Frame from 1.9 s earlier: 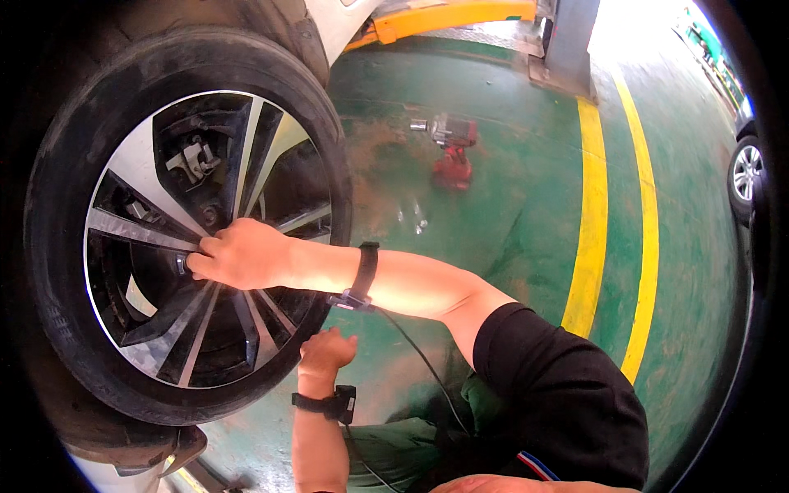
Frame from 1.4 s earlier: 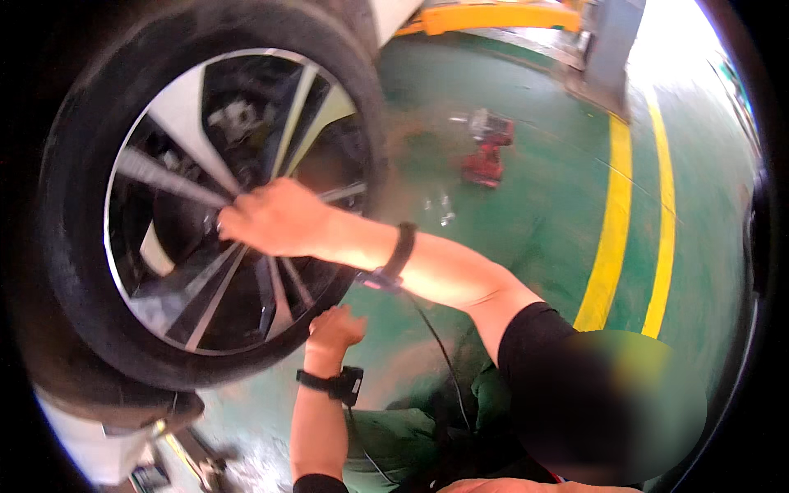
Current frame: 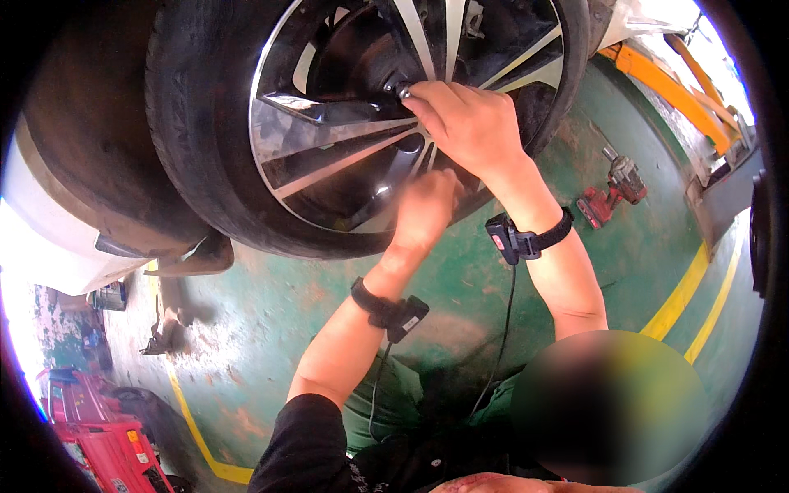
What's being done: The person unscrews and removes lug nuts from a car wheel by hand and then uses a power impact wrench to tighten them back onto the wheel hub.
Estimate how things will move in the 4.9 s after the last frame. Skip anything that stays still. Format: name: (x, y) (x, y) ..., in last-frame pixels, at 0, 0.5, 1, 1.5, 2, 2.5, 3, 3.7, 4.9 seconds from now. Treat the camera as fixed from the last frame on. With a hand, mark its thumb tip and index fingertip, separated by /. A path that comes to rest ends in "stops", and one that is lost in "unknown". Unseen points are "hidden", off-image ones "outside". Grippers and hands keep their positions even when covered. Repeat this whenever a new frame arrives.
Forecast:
car wheel with black and silver rim: (401, 80) (397, 80) (395, 83) (391, 84) (390, 88) (386, 90) (385, 88) (385, 88) (395, 83)
chrome lug nut: (404, 92) (398, 93) (400, 92) (398, 90) (389, 86) (390, 86) (391, 86) (386, 81) (401, 88)
left hand: (450, 173)/(458, 194) (466, 184)/(459, 194) (468, 191)/(461, 195) (466, 205)/(454, 200) (464, 207)/(453, 199) (464, 208)/(453, 197) (459, 208)/(450, 196) (462, 209)/(452, 199) (467, 208)/(452, 195)
right hand: (413, 103)/(425, 94) (412, 101)/(414, 92) (409, 106)/(416, 96) (410, 101)/(415, 87) (409, 107)/(411, 94) (408, 104)/(399, 88) (400, 106)/(408, 96) (399, 107)/(401, 94) (411, 99)/(422, 92)

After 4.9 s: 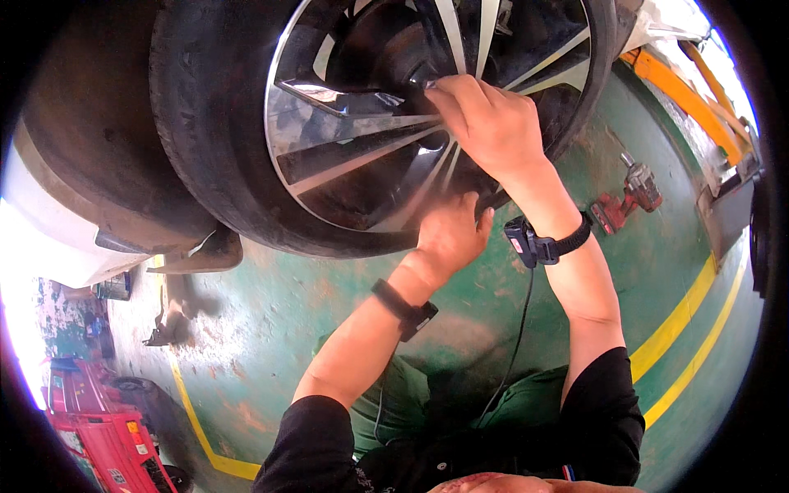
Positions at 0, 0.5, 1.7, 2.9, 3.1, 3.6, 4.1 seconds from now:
car wheel with black and silver rim: (417, 80) (418, 82) (414, 84) (404, 88) (397, 92) (407, 91) (397, 97)
chrome lug nut: (429, 85) (430, 88) (428, 83) (426, 84) (447, 92) stops
left hand: (486, 212)/(471, 198) (486, 211)/(470, 196) (485, 214)/(469, 198) (484, 216)/(473, 191) (481, 212)/(468, 185) (487, 196)/(463, 181) (494, 182)/(464, 167)
right hand: (438, 97)/(451, 90) (441, 98)/(448, 87) (435, 97)/(450, 91) (431, 101)/(439, 90) (467, 83)/(472, 71) (577, 85)/(579, 88) (563, 103)/(582, 87)

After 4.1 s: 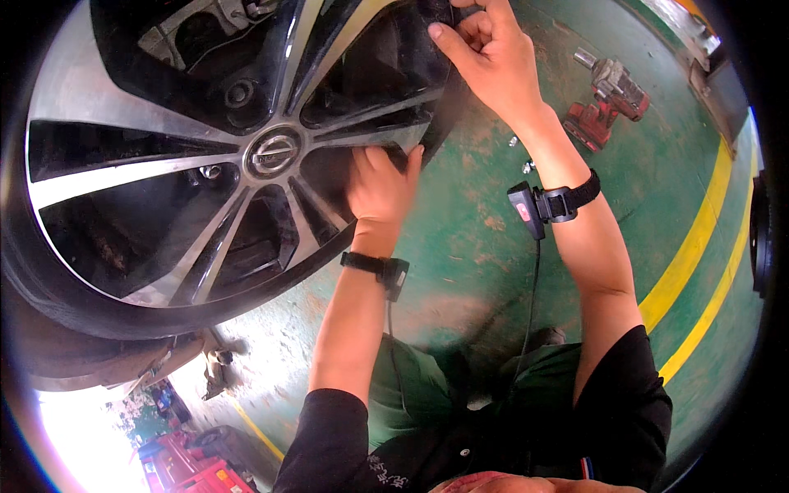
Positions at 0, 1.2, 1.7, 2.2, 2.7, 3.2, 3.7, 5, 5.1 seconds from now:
car wheel with black and silver rim: (247, 138) (250, 138) (251, 137) (251, 132) (252, 123) (253, 112) (242, 127) (260, 119) (259, 120)
chrome lug nut: hidden (535, 142) (535, 75) (488, 45) (488, 41) (482, 21) (337, 36) (290, 68) (290, 68)
left hand: (419, 151)/(376, 152) (442, 90)/(400, 98) (440, 94)/(402, 95) (446, 80)/(405, 82) (448, 27)/(389, 31) outside (356, 171)/(358, 168) (361, 231)/(378, 229) (358, 233)/(376, 230)
right hand: (446, 30)/outside (532, 149)/(536, 139) (522, 67)/(527, 73) (493, 35)/(484, 43) (495, 31)/(483, 36) (492, 14)/(479, 15) (339, 41)/(338, 19) (303, 73)/(289, 50) (305, 73)/(293, 48)

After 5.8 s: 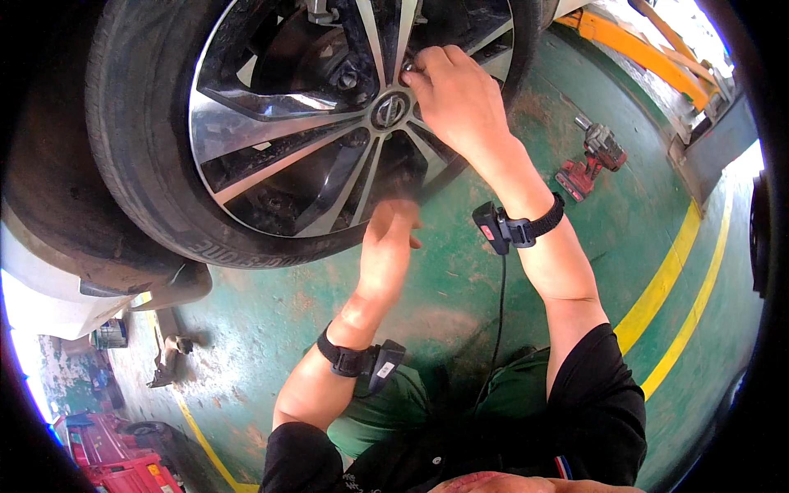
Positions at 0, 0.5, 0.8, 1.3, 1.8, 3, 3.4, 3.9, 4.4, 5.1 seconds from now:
left hand: (404, 207)/(417, 210) (405, 209)/(417, 213) (407, 210)/(419, 214) (405, 210)/(418, 215) (404, 209)/(415, 214) (425, 205)/(426, 214) (428, 207)/(427, 216) (425, 206)/(425, 215) (416, 210)/(421, 214) (408, 205)/(413, 211)

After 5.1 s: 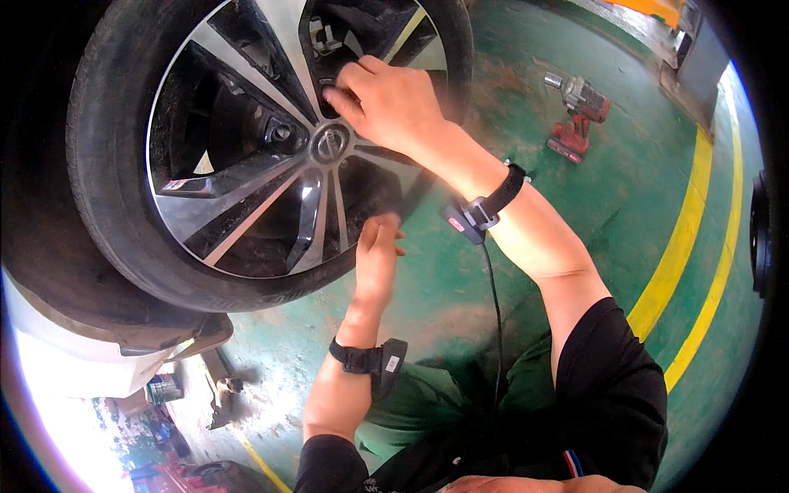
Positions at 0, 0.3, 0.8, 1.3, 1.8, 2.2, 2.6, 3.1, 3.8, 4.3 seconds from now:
car wheel with black and silver rim: (298, 126) (298, 127) (299, 126) (298, 127) (299, 126) (305, 142) (298, 137) (304, 137) (291, 130) (291, 130)
chrome lug nut: hidden hidden hidden hidden hidden (508, 165) (508, 165) (494, 173) (349, 219) (291, 146)
pair of chrome lug nuts: hidden hidden hidden hidden hidden (526, 183) hidden hidden (398, 227) (408, 227)
left hand: (389, 219)/(399, 222) (391, 218)/(401, 222) (391, 217)/(400, 221) (390, 219)/(400, 223) (397, 220)/(404, 222) (401, 215)/(410, 216) (413, 216)/(418, 220) (397, 220)/(407, 229) (367, 199)/(385, 199) (380, 203)/(388, 211)
right hand: (338, 101)/(349, 87) (334, 104)/(344, 89) (334, 99)/(344, 89) (335, 100)/(343, 87) (333, 100)/(340, 92) (518, 149)/(522, 140) (511, 190)/(516, 162) (494, 182)/(497, 174) (364, 210)/(354, 203) (309, 140)/(292, 133)

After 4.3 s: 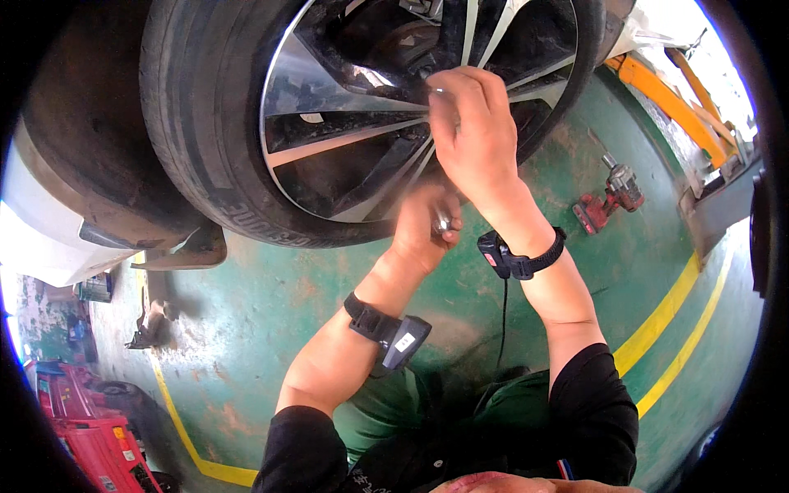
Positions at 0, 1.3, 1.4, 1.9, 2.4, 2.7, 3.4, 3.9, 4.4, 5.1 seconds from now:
right hand: (441, 96)/(436, 80) (438, 97)/(449, 82) (440, 94)/(449, 79) (435, 91)/(445, 76) (435, 98)/(437, 79) (432, 104)/(438, 85) (433, 91)/(436, 76) (435, 94)/(440, 81) (433, 96)/(435, 84) (432, 91)/(453, 85)

